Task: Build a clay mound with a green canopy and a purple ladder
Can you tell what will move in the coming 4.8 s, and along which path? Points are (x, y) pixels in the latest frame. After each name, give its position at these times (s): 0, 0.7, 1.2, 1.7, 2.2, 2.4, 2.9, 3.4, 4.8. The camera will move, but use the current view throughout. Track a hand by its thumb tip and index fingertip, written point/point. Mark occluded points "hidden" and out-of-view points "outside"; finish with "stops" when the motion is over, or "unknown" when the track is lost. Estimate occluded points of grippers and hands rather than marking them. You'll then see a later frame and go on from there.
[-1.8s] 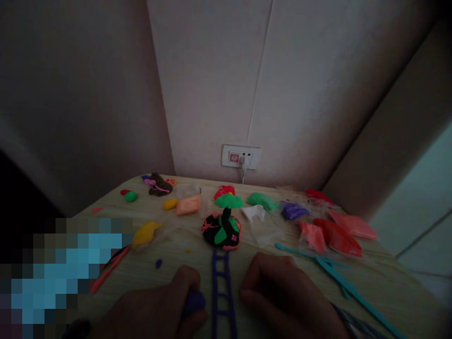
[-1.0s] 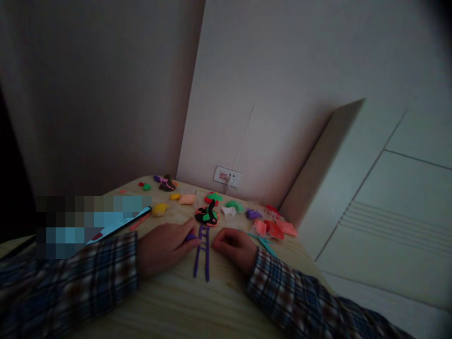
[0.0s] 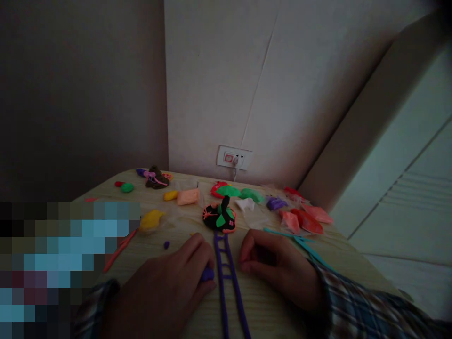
purple clay lump: (207, 275) (203, 286) (204, 278) (210, 293) (222, 318) (225, 325) (218, 312) (220, 309) hidden
left hand: (207, 276)/(210, 271) (197, 291)/(197, 286) (205, 285)/(205, 279) unknown
right hand: (237, 267)/(244, 266) (243, 249)/(236, 250) (241, 251)/(235, 247) (239, 287)/(229, 290) (240, 329)/(214, 338) (243, 338)/outside (246, 323)/(245, 324) outside/(231, 312) (256, 245)/(240, 248)

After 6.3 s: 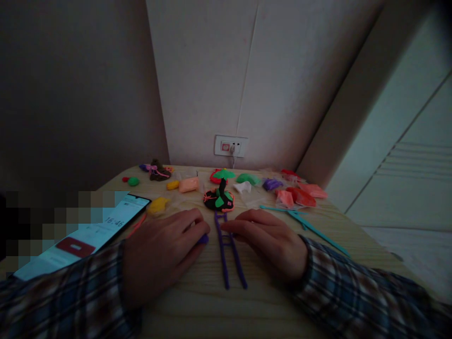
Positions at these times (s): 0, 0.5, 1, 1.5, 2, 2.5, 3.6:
small purple clay strip (ladder rung): hidden hidden hidden (230, 257) (224, 256) (222, 258) (216, 262)
left hand: (200, 236)/(206, 235) (223, 252)/(219, 238) (227, 245)/(225, 250) (229, 260)/(227, 258) (233, 268)/(225, 260) (224, 255)/(215, 262) (221, 257)/(212, 269)
right hand: (239, 233)/(224, 227) (235, 240)/(228, 237) (237, 241)/(226, 252) (227, 256)/(222, 249) (237, 257)/(228, 259) (240, 245)/(230, 252) (245, 241)/(236, 256)

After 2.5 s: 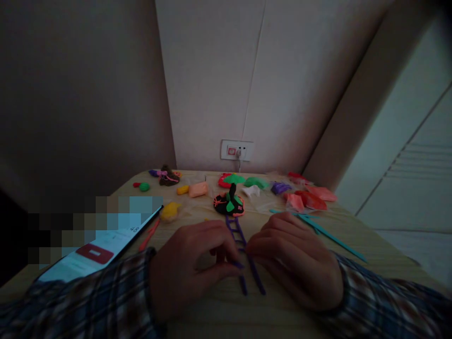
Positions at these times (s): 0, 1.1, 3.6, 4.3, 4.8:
small purple clay strip (ladder rung): (239, 266) (233, 270) (241, 259) (238, 253) (241, 258)
right hand: (258, 252)/(247, 260) (262, 248)/(253, 264) (248, 248)/(247, 262) (254, 269)/(247, 260) (250, 258)/(242, 256)

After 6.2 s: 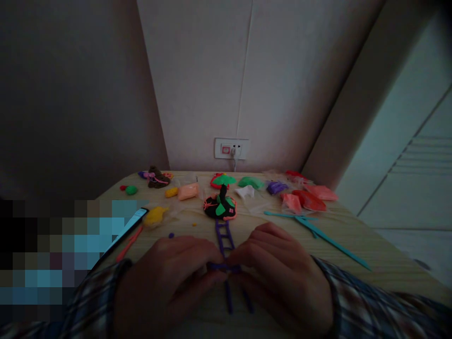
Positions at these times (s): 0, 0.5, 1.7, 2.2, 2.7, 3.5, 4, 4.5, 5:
small purple clay strip (ladder rung): (225, 267) (229, 271) (232, 269) (234, 273) stops
right hand: (234, 266)/(232, 273) (239, 263)/(231, 275) (248, 267)/(241, 272) (244, 267)/(243, 273) (245, 265)/(243, 272) (242, 267)/(243, 275) (247, 265)/(243, 275) (250, 267)/(247, 283) (252, 266)/(246, 279)

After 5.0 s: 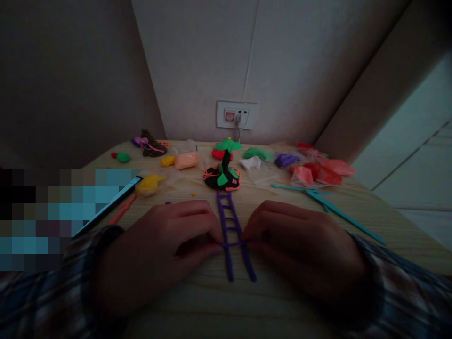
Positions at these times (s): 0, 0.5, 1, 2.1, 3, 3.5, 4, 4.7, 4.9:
left hand: (216, 242)/(217, 251) (220, 241)/(221, 249) (219, 239)/(223, 246) (230, 242)/(232, 253) (222, 243)/(243, 245) (215, 241)/(237, 238) (218, 242)/(227, 243) (222, 238)/(228, 243) (224, 237)/(222, 246)
right hand: (254, 236)/(247, 249) (255, 235)/(247, 247) (255, 235)/(249, 247) (257, 237)/(252, 248) (265, 228)/(259, 235) (274, 220)/(265, 228) (269, 224)/(261, 229) (252, 234)/(238, 238) (251, 243)/(228, 247)

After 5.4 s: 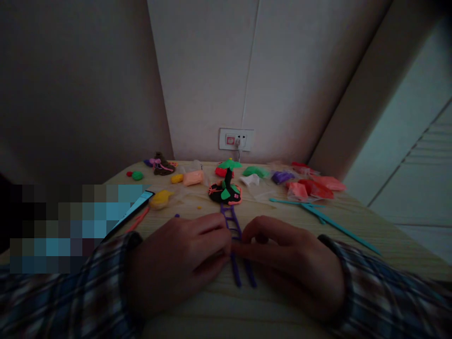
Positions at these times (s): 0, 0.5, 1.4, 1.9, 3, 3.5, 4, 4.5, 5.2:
purple clay lump: (203, 220) (203, 220) (203, 220) (203, 220) (203, 220) (205, 224) (208, 228) stops
left hand: (223, 242)/(223, 258) (201, 252)/(214, 256) (222, 248)/(235, 254) (231, 243)/(233, 257) (215, 235)/(217, 246) (209, 227)/(212, 232) (204, 219)/(205, 226) (202, 222)/(208, 227) (204, 221)/(204, 227)
right hand: (248, 251)/(231, 259) (245, 251)/(228, 255) (258, 232)/(248, 250) (267, 242)/(251, 261) (278, 243)/(252, 248) (282, 243)/(258, 253) (282, 245)/(259, 257) (285, 236)/(259, 247) (265, 235)/(260, 243)

